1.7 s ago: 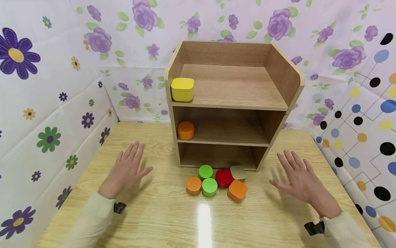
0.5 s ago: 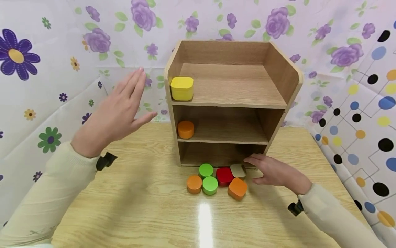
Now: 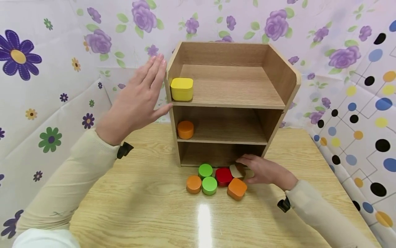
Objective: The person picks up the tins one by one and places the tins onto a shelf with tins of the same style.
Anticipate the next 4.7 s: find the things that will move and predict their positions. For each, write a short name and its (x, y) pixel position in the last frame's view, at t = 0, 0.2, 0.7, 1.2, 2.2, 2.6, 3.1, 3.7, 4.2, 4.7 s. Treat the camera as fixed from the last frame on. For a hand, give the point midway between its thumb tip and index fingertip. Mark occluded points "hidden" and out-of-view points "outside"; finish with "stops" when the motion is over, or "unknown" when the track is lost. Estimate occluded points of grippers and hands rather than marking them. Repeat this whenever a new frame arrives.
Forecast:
gold square tin: (238, 171) (238, 171) (238, 171) (241, 174) (245, 171) (239, 160) (231, 133) (220, 104) (213, 89) (207, 89)
right hand: (238, 170) (236, 171) (234, 171) (237, 174) (240, 169) (233, 159) (227, 132) (218, 103) (209, 89) (203, 89)

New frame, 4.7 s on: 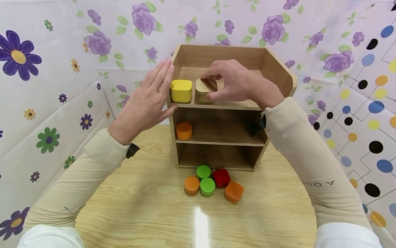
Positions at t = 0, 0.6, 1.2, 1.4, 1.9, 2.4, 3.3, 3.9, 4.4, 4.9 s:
orange square tin: (234, 192) (234, 192) (234, 192) (234, 192) (234, 192) (234, 192) (234, 193) (235, 194) (238, 195) (239, 199)
right hand: (202, 90) (202, 91) (211, 96) (214, 110) (224, 149) (233, 178) (230, 190) (231, 191) (235, 194) (237, 195)

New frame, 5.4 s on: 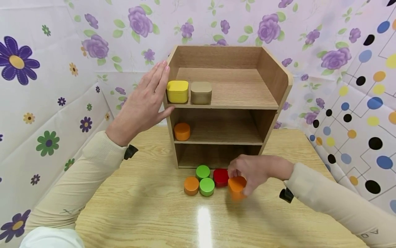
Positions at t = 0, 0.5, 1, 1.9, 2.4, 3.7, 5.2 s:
orange square tin: (238, 188) (237, 166) (236, 143) (234, 96) (229, 90) (226, 93) (226, 93)
right hand: (235, 185) (234, 164) (232, 141) (231, 96) (225, 88) (224, 86) (225, 133)

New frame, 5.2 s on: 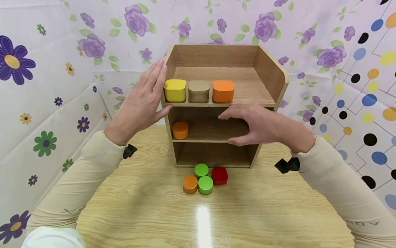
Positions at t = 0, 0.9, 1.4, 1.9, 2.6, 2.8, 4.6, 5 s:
red square tin: (220, 176) (220, 176) (220, 176) (223, 179) (231, 177) (233, 173) (256, 96) (257, 89)
right hand: (222, 131) (218, 170) (216, 174) (220, 178) (227, 176) (229, 171) (251, 95) (252, 87)

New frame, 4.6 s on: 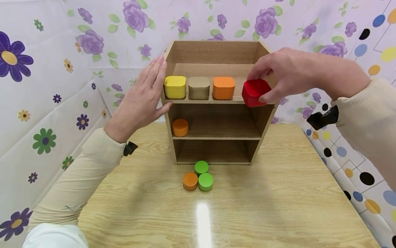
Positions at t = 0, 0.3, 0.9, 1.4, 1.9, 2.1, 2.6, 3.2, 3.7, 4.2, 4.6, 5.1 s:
green round tin: (201, 167) (201, 167) (201, 167) (201, 167) (201, 167) (201, 167) (201, 167) (201, 167) (201, 167) (202, 168) (202, 168) (212, 173)
right hand: (251, 92) (252, 84) (249, 86) (248, 85) (241, 88) (234, 98) (219, 131) (210, 163) (204, 166) (200, 168) (200, 169) (212, 173)

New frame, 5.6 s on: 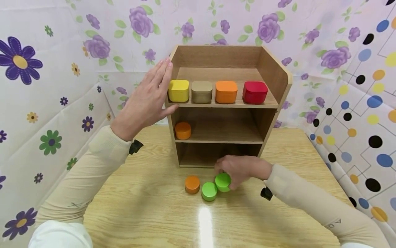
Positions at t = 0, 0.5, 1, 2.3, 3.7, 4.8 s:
green round tin: (223, 182) (222, 166) (215, 142) (203, 130) stops
right hand: (222, 180) (220, 164) (214, 142) (202, 130) (213, 153) (209, 182)

